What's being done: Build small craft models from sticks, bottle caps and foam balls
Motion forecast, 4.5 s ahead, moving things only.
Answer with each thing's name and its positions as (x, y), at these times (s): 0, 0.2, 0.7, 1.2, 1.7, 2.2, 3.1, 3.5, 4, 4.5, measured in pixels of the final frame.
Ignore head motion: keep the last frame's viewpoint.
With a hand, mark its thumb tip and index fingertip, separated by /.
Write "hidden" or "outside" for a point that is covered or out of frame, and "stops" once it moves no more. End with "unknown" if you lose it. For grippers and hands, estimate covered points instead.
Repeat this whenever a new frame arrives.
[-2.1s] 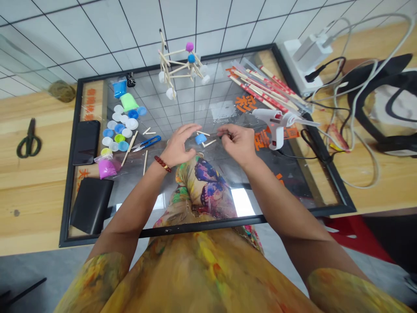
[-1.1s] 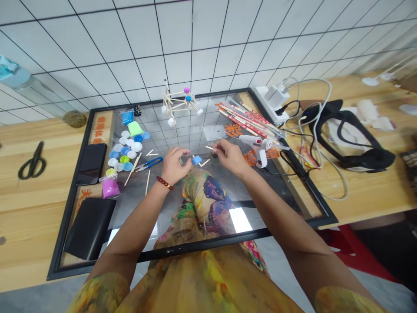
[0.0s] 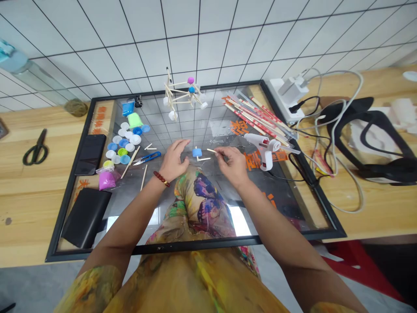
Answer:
short wooden stick: (212, 150) (213, 148) (206, 142) (202, 145) (202, 146) (201, 146) (210, 139) (199, 145) (209, 135) hidden
white hot glue gun: (265, 146) (265, 146) (265, 146) (265, 146) (265, 146) (265, 146) (265, 146) (265, 146) (283, 140) (289, 139)
left hand: (185, 158)/(191, 141) (183, 150)/(186, 140) (190, 138)/(192, 137) (193, 142)/(195, 144) (196, 144)/(197, 146) (196, 145)/(197, 147) (213, 140)/(207, 139) (198, 135)/(195, 138) (212, 136)/(214, 133) (227, 135)/(230, 139)
right hand: (218, 153)/(212, 153) (219, 149)/(214, 149) (210, 142)/(206, 144) (209, 145)/(204, 146) (209, 146)/(203, 147) (209, 146)/(202, 147) (217, 142)/(206, 141) (259, 162)/(272, 158) (265, 143)/(263, 149) unknown

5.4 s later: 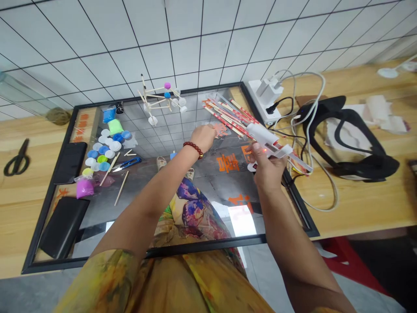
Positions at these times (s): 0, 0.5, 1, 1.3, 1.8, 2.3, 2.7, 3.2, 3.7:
short wooden stick: hidden (209, 136) (196, 146) (200, 149) stops
white hot glue gun: (267, 140) (255, 146) (259, 152) (240, 161) stops
left hand: (210, 137)/(213, 140) (205, 137)/(208, 137) (193, 148)/(196, 147) (196, 151)/(200, 151) stops
right hand: (253, 142)/(252, 147) (241, 153)/(240, 153) (244, 157)/(244, 158) (226, 167)/(230, 168) (228, 167)/(235, 168) (228, 168)/(235, 167) (229, 168)/(236, 168) (228, 169)/(237, 168) (229, 170)/(237, 164)

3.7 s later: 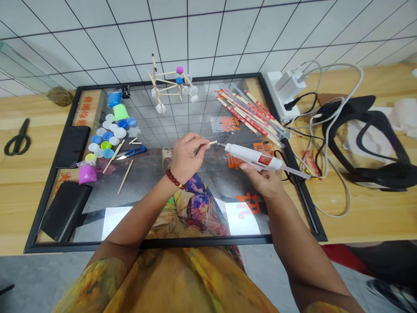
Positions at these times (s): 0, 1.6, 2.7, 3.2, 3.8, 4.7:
short wooden stick: (212, 143) (211, 137) (194, 139) (192, 140) (190, 144) (190, 145)
left hand: (207, 144)/(211, 145) (218, 142)/(214, 139) (183, 148)/(178, 146) (184, 149)/(180, 149) stops
right hand: (240, 166)/(248, 161) (281, 170)/(285, 167) (201, 141)/(195, 142) (198, 142)/(192, 142) stops

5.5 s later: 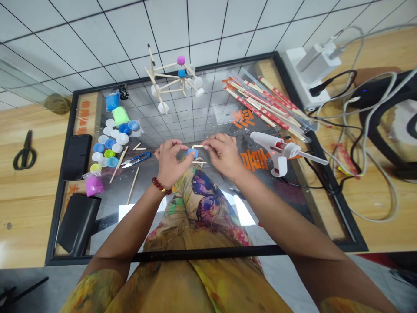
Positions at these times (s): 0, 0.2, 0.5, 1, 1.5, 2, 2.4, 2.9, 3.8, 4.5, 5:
left hand: (191, 153)/(189, 151) (193, 154)/(189, 152) (193, 154)/(189, 152) (193, 154)/(190, 152) (187, 146)/(188, 148) (173, 143)/(177, 145) (178, 169)/(179, 172) (101, 166)/(100, 167) (67, 174)/(76, 168) (87, 171)/(91, 166) (118, 173)/(118, 172)
right hand: (206, 146)/(200, 147) (206, 146)/(200, 146) (207, 146)/(201, 147) (204, 147)/(200, 147) (211, 138)/(204, 141) (220, 140)/(210, 139) (209, 172)/(200, 171) (161, 215)/(169, 213) (161, 217)/(170, 215) (167, 204)/(181, 206) (165, 205)/(177, 205)

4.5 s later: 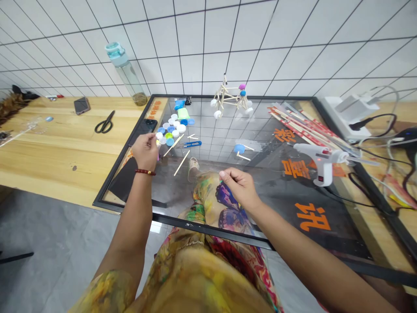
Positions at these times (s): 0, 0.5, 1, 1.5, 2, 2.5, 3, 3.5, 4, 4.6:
long wooden stick: (169, 150) hidden hidden hidden (168, 140) (178, 142) (155, 127) (180, 140) (236, 165) (231, 191)
left hand: (153, 138)/(156, 136) (170, 150)/(168, 150) (169, 150)/(170, 153) (169, 146)/(170, 147) (165, 146)/(168, 140) (173, 147)/(174, 146) (161, 140)/(158, 136) (175, 149)/(176, 148) (219, 180)/(215, 181) (215, 185)/(215, 188)
right hand: (220, 172)/(225, 184) (218, 173)/(221, 183) (218, 174)/(221, 184) (218, 174)/(222, 184) (217, 174)/(221, 185) (218, 175)/(222, 185) (216, 175)/(221, 186) (215, 175)/(220, 186) (229, 164)/(226, 155) (219, 177)/(220, 176)

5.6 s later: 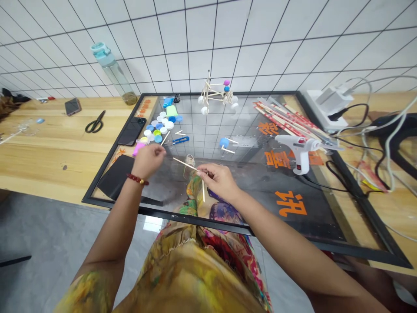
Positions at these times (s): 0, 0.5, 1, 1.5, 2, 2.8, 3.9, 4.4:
long wooden stick: (186, 164) (187, 164) (196, 168) (246, 162) (239, 159) (238, 156) stops
left hand: (166, 154)/(166, 155) (164, 150)/(166, 145) (185, 165)/(190, 165) (202, 156)/(205, 156) (194, 158)/(196, 159) stops
right hand: (199, 173)/(195, 172) (201, 171)/(197, 173) (200, 172)/(196, 171) (240, 157)/(245, 151) (239, 154)/(242, 152) (231, 176)/(235, 155) (239, 171)/(239, 149) (236, 172)/(236, 153)

